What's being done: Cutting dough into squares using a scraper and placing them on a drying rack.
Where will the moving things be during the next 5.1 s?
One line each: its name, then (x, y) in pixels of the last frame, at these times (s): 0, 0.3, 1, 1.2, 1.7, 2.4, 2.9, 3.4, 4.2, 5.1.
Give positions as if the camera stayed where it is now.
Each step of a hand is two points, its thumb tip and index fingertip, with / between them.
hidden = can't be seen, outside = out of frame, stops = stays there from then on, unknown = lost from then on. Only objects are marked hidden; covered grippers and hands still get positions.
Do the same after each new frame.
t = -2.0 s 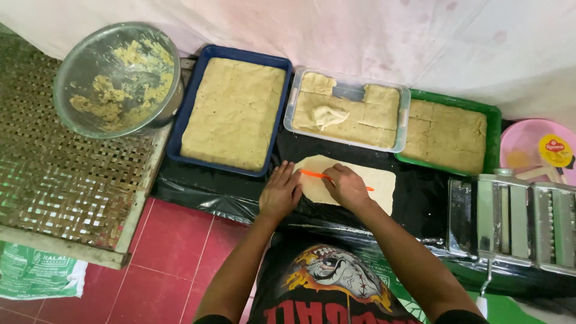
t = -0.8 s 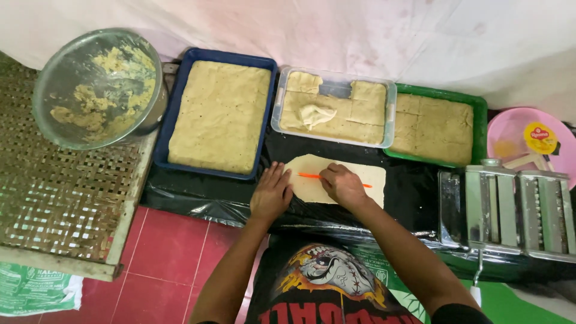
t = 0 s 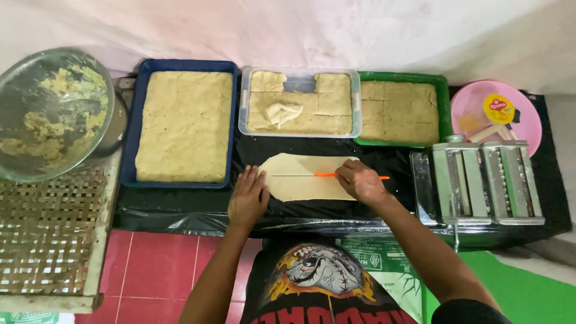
orange plastic scraper: (351, 176) (373, 175) (372, 171) (343, 165) (306, 162) (302, 161) (303, 160) (316, 160) (351, 159) (339, 185)
left hand: (266, 186)/(263, 172) (265, 186)/(262, 171) (262, 188)/(257, 172) (263, 188)/(259, 172) (260, 189)/(257, 174) (261, 189)/(257, 175) (261, 189)/(257, 174) (261, 188)/(257, 174) (255, 189)/(251, 174) (261, 187)/(257, 173)
right hand: (339, 177)/(338, 174) (360, 178)/(360, 173) (362, 171)/(362, 168) (331, 165)/(331, 161) (293, 162)/(293, 159) (289, 162)/(288, 158) (290, 161)/(289, 157) (304, 161)/(304, 159) (339, 159)/(339, 156) (326, 184)/(326, 181)

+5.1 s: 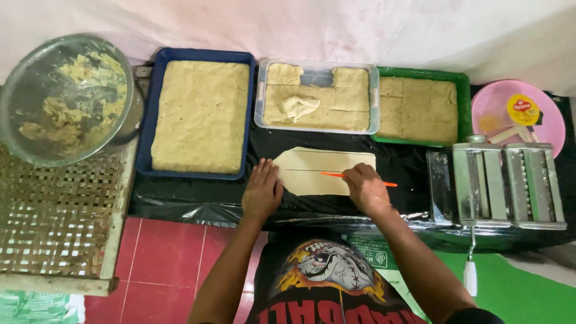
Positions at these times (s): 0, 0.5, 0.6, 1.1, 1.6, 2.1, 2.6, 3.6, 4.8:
orange plastic scraper: (359, 179) (320, 193) (320, 194) (319, 194) (320, 195) (342, 195) (382, 197) (321, 183) (289, 189)
right hand: (346, 178)/(346, 174) (307, 194)/(307, 190) (307, 196)/(306, 192) (306, 196)/(305, 192) (309, 197)/(307, 193) (332, 197)/(329, 194) (371, 199)/(368, 195) (318, 185)/(323, 185) (287, 177)/(292, 180)

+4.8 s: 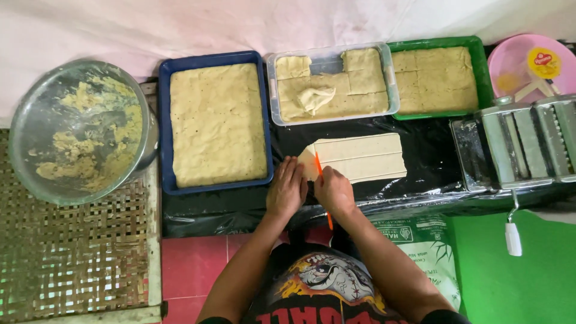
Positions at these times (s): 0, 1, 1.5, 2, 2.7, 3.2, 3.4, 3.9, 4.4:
orange plastic scraper: (323, 187) (344, 173) (343, 171) (342, 172) (346, 192) (355, 218) (360, 199) (352, 174) (355, 172)
left hand: (305, 177)/(300, 164) (305, 154)/(318, 134) (312, 152)/(331, 137) (310, 156)/(330, 138) (312, 155)/(330, 140) (309, 152)/(329, 138) (312, 152)/(330, 137) (320, 152)/(341, 141) (323, 152)/(344, 140)
right hand: (320, 176)/(325, 178) (339, 161)/(346, 164) (338, 159)/(343, 161) (336, 159)/(342, 162) (341, 178)/(346, 180) (350, 203)/(356, 206) (354, 186)/(360, 189) (348, 162)/(354, 166) (349, 160)/(356, 163)

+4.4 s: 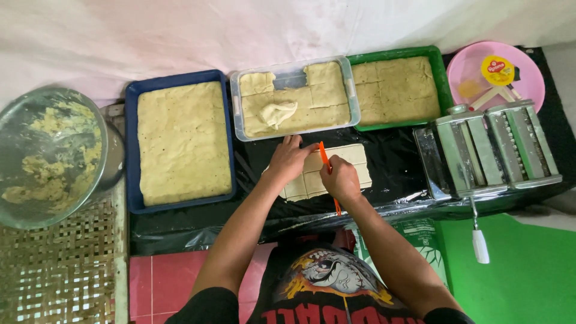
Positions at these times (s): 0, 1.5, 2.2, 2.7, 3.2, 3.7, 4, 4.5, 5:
orange plastic scraper: (330, 177) (343, 176) (342, 174) (356, 214) (357, 177) (349, 169) (351, 168) (358, 191) (373, 173)
left hand: (298, 159)/(318, 145) (306, 157)/(325, 144) (307, 156)/(327, 144) (304, 157)/(324, 144) (310, 156)/(330, 143) (313, 157)/(335, 141) (314, 156)/(337, 141) (312, 155)/(330, 142) (288, 162)/(296, 147)
right hand: (324, 166)/(330, 168) (335, 163)/(342, 165) (333, 161)/(340, 165) (347, 201)/(354, 202) (348, 165)/(355, 167) (340, 157)/(348, 160) (341, 158)/(348, 160) (350, 180)/(356, 182) (364, 171)/(365, 165)

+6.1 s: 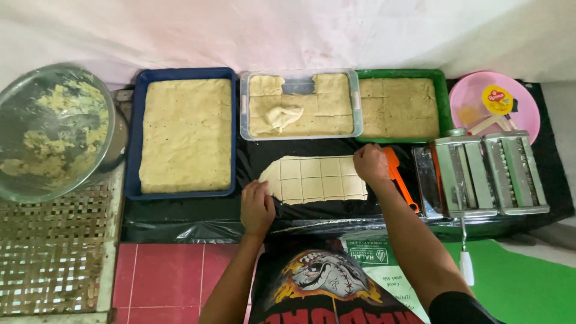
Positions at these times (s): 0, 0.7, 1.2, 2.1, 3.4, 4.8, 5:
long thin dough trimming: (320, 157) (261, 150) (280, 158) (269, 171) stops
left hand: (267, 193)/(266, 182) (265, 195)/(264, 186) (269, 198)/(268, 188) (272, 193)/(268, 180) (278, 191)/(279, 180) stops
right hand: (356, 153)/(360, 155) (261, 145)/(265, 143) (298, 149)/(295, 145) (277, 166)/(275, 164) (371, 157)/(374, 150) (379, 184)/(378, 175) (380, 187)/(377, 175)

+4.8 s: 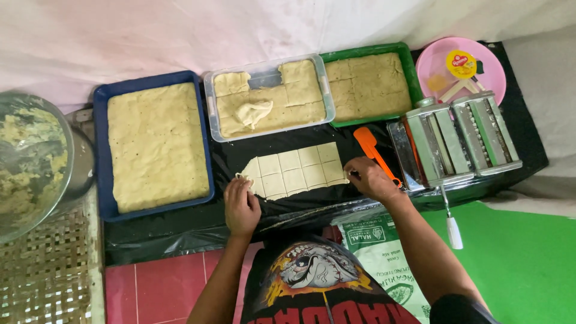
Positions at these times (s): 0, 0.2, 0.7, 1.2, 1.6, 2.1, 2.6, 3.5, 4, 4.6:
thin dough trimming: (310, 189) (310, 189) (347, 183) (329, 189) (254, 187) (248, 189) (250, 188) (251, 187) (252, 185) (243, 186)
small dough square: (328, 153) (328, 153) (328, 153) (328, 153) (328, 153) (328, 153) (328, 153) (328, 153) (330, 157) (303, 183)
left hand: (249, 192)/(249, 181) (250, 192)/(250, 180) (249, 193)/(248, 181) (247, 198)/(241, 184) (249, 197)/(239, 183) (247, 198)/(243, 185) (248, 198)/(246, 184) (249, 195)/(247, 183) (251, 192)/(246, 178) (278, 170)/(303, 167)
right hand: (349, 177)/(347, 169) (351, 180)/(347, 169) (349, 186)/(348, 174) (325, 189)/(326, 188) (250, 187)/(249, 184) (286, 174)/(283, 170) (339, 157)/(339, 147) (335, 152)/(340, 150) (333, 156)/(334, 149) (311, 179)/(305, 164)

